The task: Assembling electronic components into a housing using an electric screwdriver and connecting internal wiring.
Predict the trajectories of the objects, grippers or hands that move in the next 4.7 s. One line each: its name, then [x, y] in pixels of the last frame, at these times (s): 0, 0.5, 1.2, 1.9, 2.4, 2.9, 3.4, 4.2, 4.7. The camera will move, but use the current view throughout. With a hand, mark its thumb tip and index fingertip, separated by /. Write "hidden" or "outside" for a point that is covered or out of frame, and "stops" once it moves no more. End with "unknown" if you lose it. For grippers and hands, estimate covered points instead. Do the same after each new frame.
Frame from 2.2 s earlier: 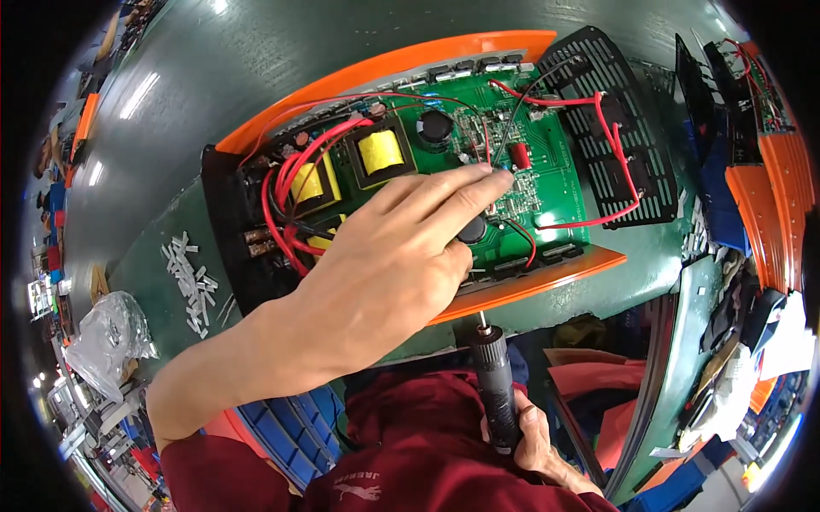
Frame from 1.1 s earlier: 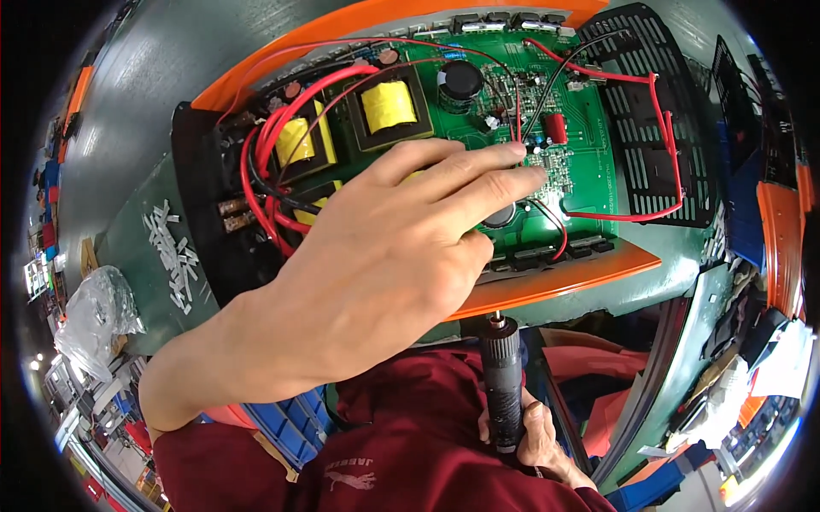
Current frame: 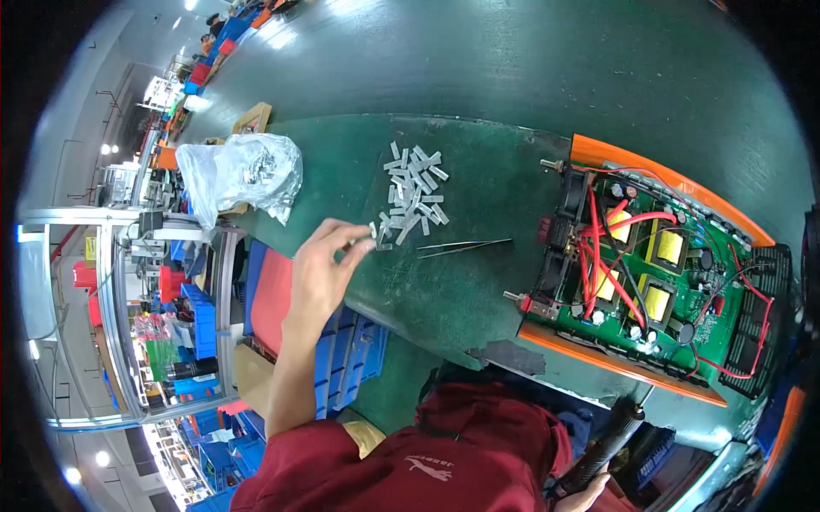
black electric screwdriver: [602, 448] [573, 438] [566, 437] [562, 441] [557, 449] [591, 458] [602, 437] [568, 435] [564, 431]
small metal clamp bar: [373, 232] [400, 229] [639, 350] hidden hidden hidden hidden hidden hidden
small metal clamp bar: hidden hidden hidden hidden hidden hidden [379, 228] [552, 318] hidden
left hand: [366, 245]/[366, 235] [387, 240]/[391, 232] [625, 342]/[628, 335] [612, 350]/[618, 339] [614, 355]/[613, 345] [582, 368]/[610, 343] [375, 227]/[372, 209] [527, 309]/[536, 293] [615, 337]/[615, 327]
right hand: [603, 470]/[589, 446] [580, 473]/[561, 445] [581, 473]/[546, 446] [585, 472]/[539, 445] [579, 467]/[530, 441] [591, 480]/[574, 455] [604, 455]/[589, 438] [574, 471]/[568, 435] [576, 465]/[554, 437]

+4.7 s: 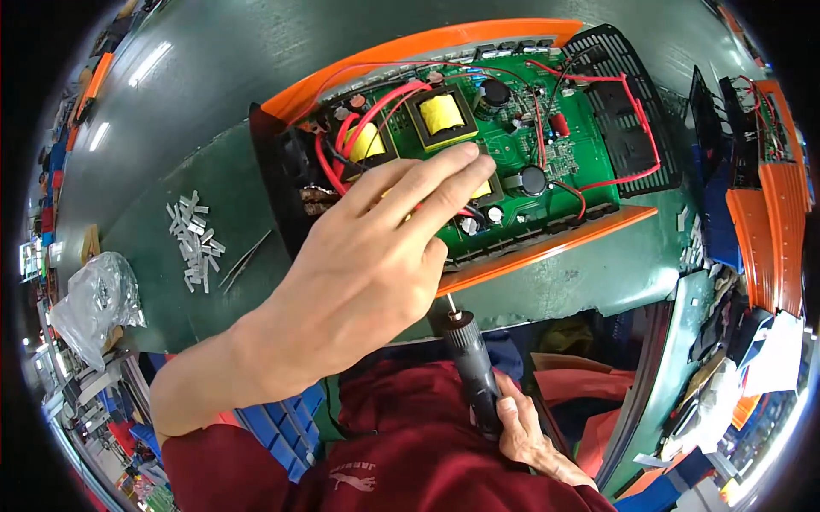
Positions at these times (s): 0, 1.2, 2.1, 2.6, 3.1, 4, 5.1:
black electric screwdriver: [473, 369] [482, 389] hidden hidden hidden [665, 321] [644, 293]
metal tweezers: [246, 260] [246, 260] [214, 309] [203, 329] [198, 333] [262, 309] hidden
left hand: [424, 263]/[411, 253] [423, 281]/[434, 250] [209, 293]/[205, 283] [202, 325]/[205, 306] [192, 333]/[200, 309] [266, 329]/[259, 300] [376, 300]/[379, 291]
right hand: [504, 398]/[472, 377] [513, 384]/[438, 400] [597, 218]/[595, 174] [232, 260]/[228, 253] [217, 250]/[210, 243] [369, 303]/[343, 289] [616, 357]/[657, 314]

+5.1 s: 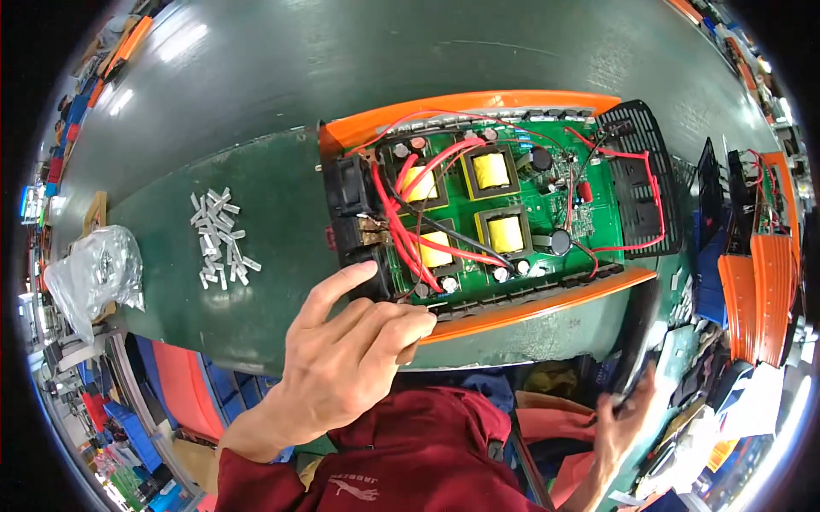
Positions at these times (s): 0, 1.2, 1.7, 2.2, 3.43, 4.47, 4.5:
orange inverter housing with circuit board: [497, 205] [497, 205] [497, 205] [497, 205] [497, 208] outside outside
black electric screwdriver: [634, 343] [463, 410] [464, 415] [463, 413] [461, 409] [639, 272] [640, 272]
left hand: [409, 328]/[419, 321] [413, 326]/[415, 319] [399, 335]/[419, 322] [407, 335]/[419, 321] [413, 340]/[426, 321] outside outside
right hand: [603, 399]/[644, 363] [498, 427]/[452, 428] [508, 423]/[443, 429] [511, 425]/[441, 430] [488, 418]/[445, 414] [628, 310]/[653, 299] [629, 306]/[653, 295]

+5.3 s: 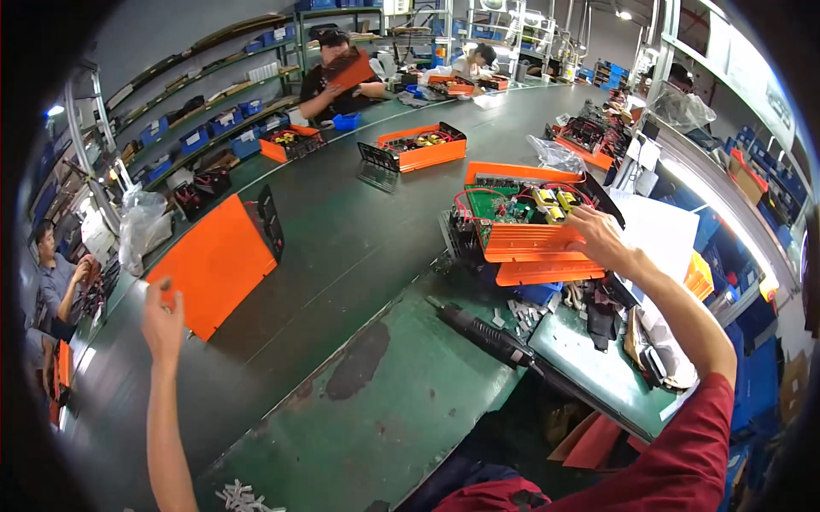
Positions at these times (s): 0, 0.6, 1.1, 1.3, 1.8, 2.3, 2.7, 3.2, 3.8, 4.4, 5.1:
orange inverter housing with circuit board: [536, 215] [435, 263] [380, 385] [383, 382] [378, 392] [380, 397] [382, 397] [386, 394] [386, 394] [381, 400] [381, 406]
metal tweezers: hidden hidden hidden hidden [288, 370] [308, 376] [313, 385] [324, 375] [338, 362] [312, 390] [304, 401]
left hand: [171, 294]/[163, 279] [282, 395]/[328, 408] [300, 464]/[299, 467] [283, 475]/[265, 472] [286, 379]/[278, 371] [293, 390]/[288, 375] [294, 387]/[284, 378] [341, 387]/[361, 375] [277, 361]/[269, 341] [274, 377]/[273, 390] [279, 386]/[280, 397]
right hand: [568, 249]/[568, 227] [499, 310]/[494, 293] [456, 399]/[434, 400] [454, 403]/[433, 401] [516, 336]/[511, 318] [525, 342]/[541, 310] [525, 352]/[541, 314] [492, 345]/[486, 344] [349, 368]/[347, 365] [333, 395]/[318, 388] [326, 406]/[308, 399]

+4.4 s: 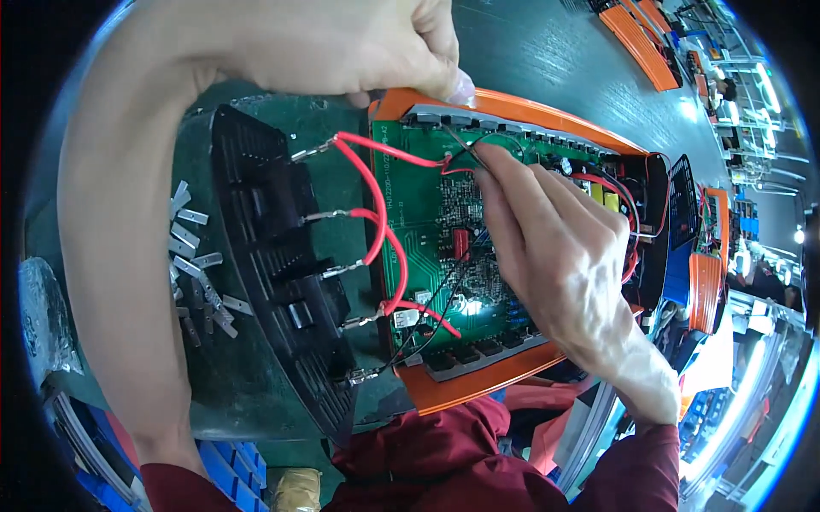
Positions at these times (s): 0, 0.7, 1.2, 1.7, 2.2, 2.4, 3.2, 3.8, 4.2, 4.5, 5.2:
orange inverter housing with circuit board: [500, 243] [486, 248] [488, 243] [484, 246] [477, 245] [477, 245] [472, 251] [467, 246] [471, 236] [468, 239] [424, 255]
metal tweezers: [466, 147] [432, 149] [429, 145] [524, 154] [554, 198] [515, 299] [507, 326] [491, 323] [493, 312] [443, 328] [498, 334]
left hand: [464, 64]/[407, 81] [471, 89]/[415, 106] [477, 79]/[431, 94] [477, 138]/[461, 115] [328, 235]/[318, 165] [267, 413]/[260, 331] [394, 400]/[394, 377] [382, 403]/[386, 385] [363, 407]/[375, 381] [357, 407]/[375, 377] [378, 407]/[374, 380]
right hand: [489, 189]/[488, 158] [458, 192]/[452, 156] [465, 191]/[460, 157] [546, 200]/[548, 170] [560, 223]/[552, 192] [544, 302]/[539, 275] [489, 345]/[494, 321] [467, 347]/[463, 317] [455, 344]/[455, 306] [415, 351]/[410, 322] [469, 361]/[466, 332]

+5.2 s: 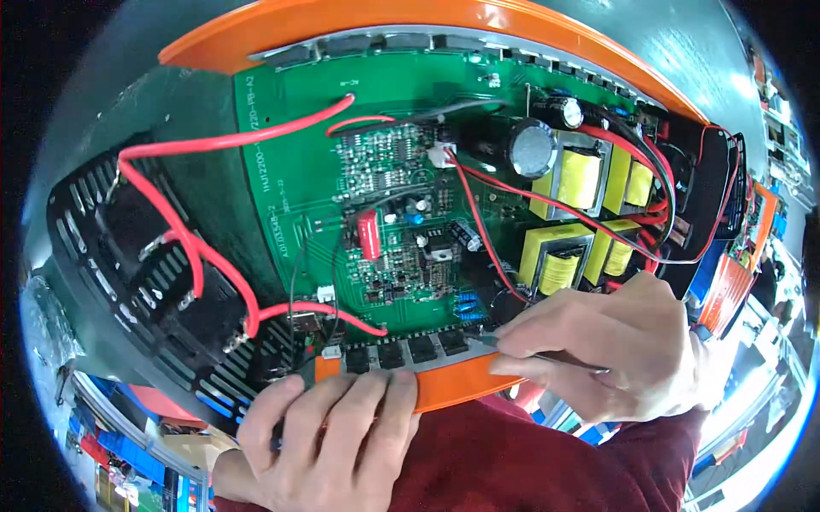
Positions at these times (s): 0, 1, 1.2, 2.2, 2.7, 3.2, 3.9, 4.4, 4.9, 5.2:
orange inverter housing with circuit board: [468, 211] [507, 204] stops
black electric screwdriver: hidden [684, 285] [684, 285] [684, 285] [684, 285] [684, 285] [684, 285] [684, 285] [670, 265] [601, 338]
metal tweezers: [551, 355] [116, 435] [121, 338] [120, 322] [127, 339] [118, 337] [416, 435] [453, 389] hidden hidden
small metal clamp bar: hidden hidden hidden hidden hidden hidden [527, 408] [537, 379] hidden hidden
left hand: [396, 407]/[393, 383] [132, 420]/[128, 413] [115, 342]/[120, 320] [118, 327]/[114, 290] [120, 348]/[117, 319] [114, 354]/[106, 328] [430, 450]/[426, 407] [474, 398]/[468, 371] [507, 354]/[534, 367] [521, 350]/[556, 358]
right hand: [510, 377]/[514, 348] [289, 489]/[247, 500] [135, 293]/[127, 281] [115, 239]/[106, 230] [152, 233]/[144, 224] [163, 261]/[153, 252] [538, 392]/[523, 381] [579, 355]/[586, 348] [649, 285]/[674, 277] [569, 365]/[567, 345]

